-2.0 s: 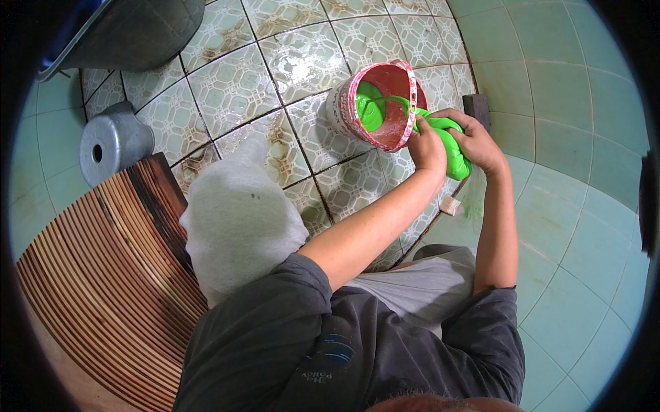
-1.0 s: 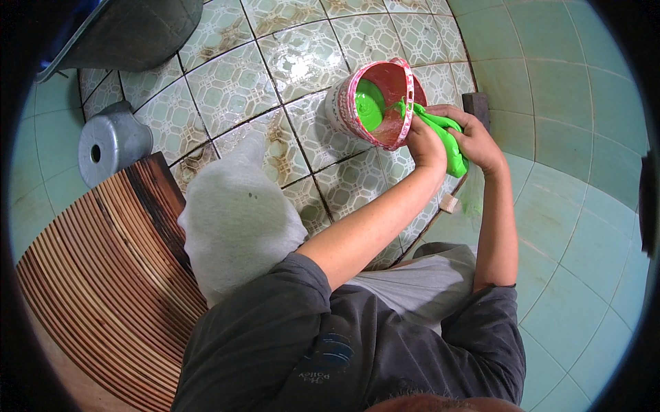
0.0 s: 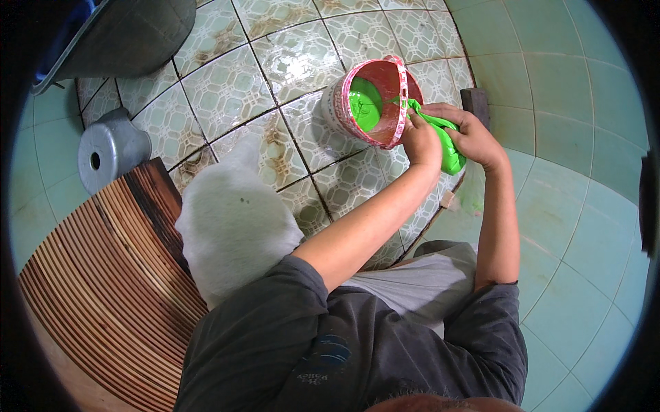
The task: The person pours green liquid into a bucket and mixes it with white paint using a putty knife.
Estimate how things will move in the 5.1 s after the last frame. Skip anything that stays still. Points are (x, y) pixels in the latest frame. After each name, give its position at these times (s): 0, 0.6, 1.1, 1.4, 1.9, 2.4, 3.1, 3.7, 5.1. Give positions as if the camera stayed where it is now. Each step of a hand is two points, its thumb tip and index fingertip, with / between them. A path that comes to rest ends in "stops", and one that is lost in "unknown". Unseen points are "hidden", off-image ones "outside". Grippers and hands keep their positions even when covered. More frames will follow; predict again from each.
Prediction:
left hand: (408, 108)/(409, 106) (416, 106)/(407, 104) (416, 108)/(410, 104) (427, 113)/(417, 109) (425, 115)/(412, 108) (425, 115)/(415, 112) (422, 122)/(405, 107) (422, 125)/(409, 108) (425, 129)/(404, 114)
right hand: (441, 131)/(423, 112) (441, 138)/(422, 117) (426, 118)/(425, 111) (413, 117)/(422, 114) (414, 112)/(418, 113) (416, 111)/(418, 110) (415, 112)/(417, 110) stops

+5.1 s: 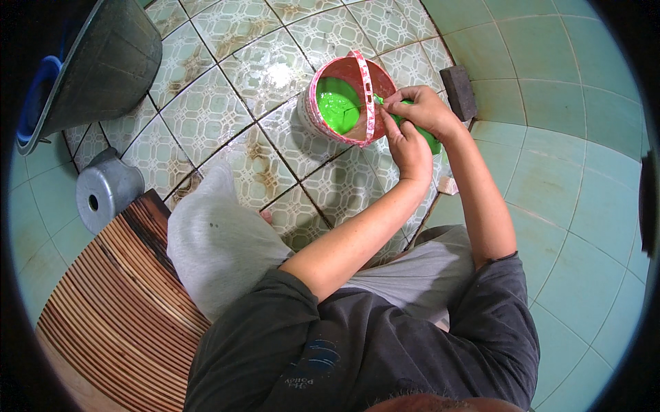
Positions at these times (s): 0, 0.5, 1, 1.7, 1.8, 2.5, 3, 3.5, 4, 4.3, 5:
plastic bag of green liquid: (425, 134) (425, 134) (430, 135) (435, 118) (444, 114) (500, 91) (503, 93) (476, 101) stops
left hand: (402, 119)/(381, 107) (405, 119)/(381, 105) (410, 120)/(389, 102) (449, 124)/(429, 89) (457, 124)/(438, 87) (483, 134)/(482, 114) (473, 137)/(476, 134) (405, 156)/(408, 156) (399, 158)/(403, 159) (400, 160)/(402, 160) (394, 160)/(398, 161)
right hand: (389, 108)/(389, 108) (391, 106)/(390, 103) (398, 106)/(396, 102) (441, 91)/(438, 88) (455, 87)/(451, 84) (530, 81)/(525, 75) (513, 84)/(513, 86) (492, 103)/(493, 105) (486, 100)/(488, 103) (483, 98)/(484, 100) (479, 100)/(480, 101)

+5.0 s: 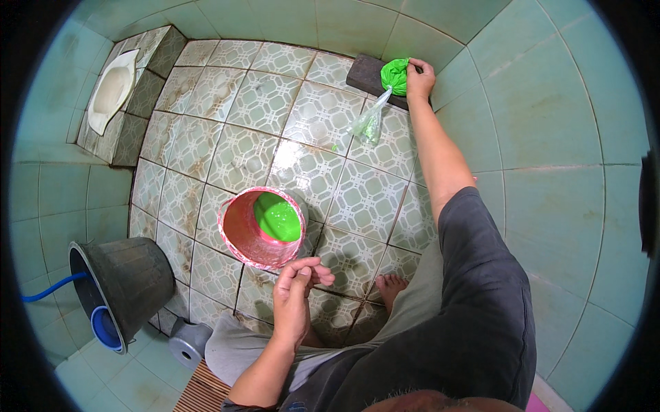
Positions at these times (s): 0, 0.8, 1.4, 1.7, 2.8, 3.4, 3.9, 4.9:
plastic bag of green liquid: (395, 75) (400, 76) (365, 123) stops
blue plastic water dipper: (106, 328) (106, 328) (106, 328) (106, 328) (108, 323) (97, 309) (63, 304) (154, 273)
left hand: (305, 269)/(317, 260) (309, 269)/(321, 262) (322, 325)/(337, 310) (280, 347)/(293, 331) (104, 305)/(115, 299) (104, 298)/(102, 289) (66, 304)/(70, 305) (178, 294)/(167, 286)
right hand: (410, 63)/(412, 62) (419, 66)/(424, 60) (311, 91)/(314, 73) (253, 148)/(253, 128) (280, 156)/(274, 146) (279, 187)/(277, 180) (242, 191)/(244, 177) (268, 208)/(264, 203)

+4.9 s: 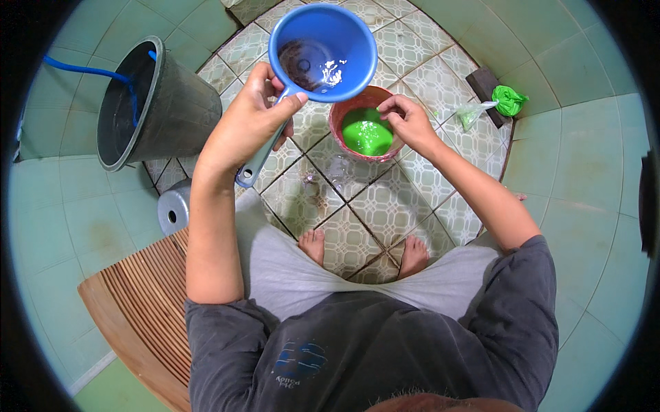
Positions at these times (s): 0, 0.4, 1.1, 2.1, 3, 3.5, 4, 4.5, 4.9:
blue plastic water dipper: (323, 53) (337, 77) (344, 88) (341, 87) (342, 85) (342, 85) (340, 83) (342, 82) (347, 82)
left hand: (308, 93)/(291, 86) (324, 115)/(309, 98) (329, 125)/(314, 104) (328, 126)/(319, 105) (328, 123)/(317, 104) (327, 123)/(317, 104) (325, 124)/(319, 102) stops
right hand: (384, 111)/(381, 107) (374, 117)/(377, 118) (364, 117)/(363, 119) (362, 120)/(360, 121) (364, 120)/(359, 123) (361, 121)/(352, 117) (357, 114)/(355, 111) (358, 113)/(356, 117) (343, 112)/(342, 119)

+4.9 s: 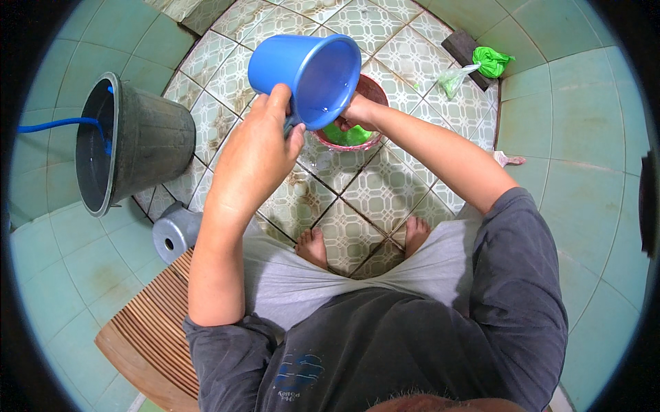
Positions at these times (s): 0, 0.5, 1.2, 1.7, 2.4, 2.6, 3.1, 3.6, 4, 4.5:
blue plastic water dipper: (307, 76) (300, 74) (300, 69) (291, 67) (275, 59) (287, 62) (300, 64) (247, 49) (109, 87) (94, 165)
left hand: (299, 127)/(286, 105) (296, 122)/(278, 105) (296, 122)/(279, 103) (288, 116)/(271, 94) (269, 108)/(247, 90) (282, 114)/(266, 92) (298, 122)/(284, 97) (242, 89)/(226, 85) (98, 110)/(104, 113) (93, 177)/(99, 187)
right hand: (316, 104)/(317, 111) (331, 98)/(325, 103) (325, 94)/(321, 92) (334, 100)/(338, 107) (334, 91)/(333, 98) (331, 95)/(329, 103) (331, 98)/(332, 110) (344, 104)/(351, 105) (342, 99)/(350, 100) (355, 93)/(336, 70)

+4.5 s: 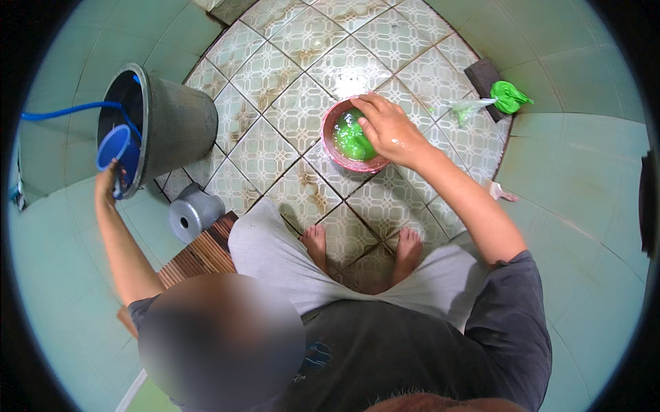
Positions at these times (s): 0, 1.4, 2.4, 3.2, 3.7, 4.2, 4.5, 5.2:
blue plastic water dipper: (118, 149) (114, 125) (114, 125) (114, 125) (114, 125) (114, 125) (114, 125) hidden
left hand: (115, 158)/(120, 168) (237, 205)/(231, 196) (452, 392)/(452, 372) (468, 410)/(474, 399) (507, 368)/(511, 362) (481, 403)/(484, 396) outside unknown
right hand: (372, 123)/(358, 99) outside/(450, 405) (343, 396)/(341, 393) (323, 392)/(321, 385) outside outside/(355, 411) outside outside

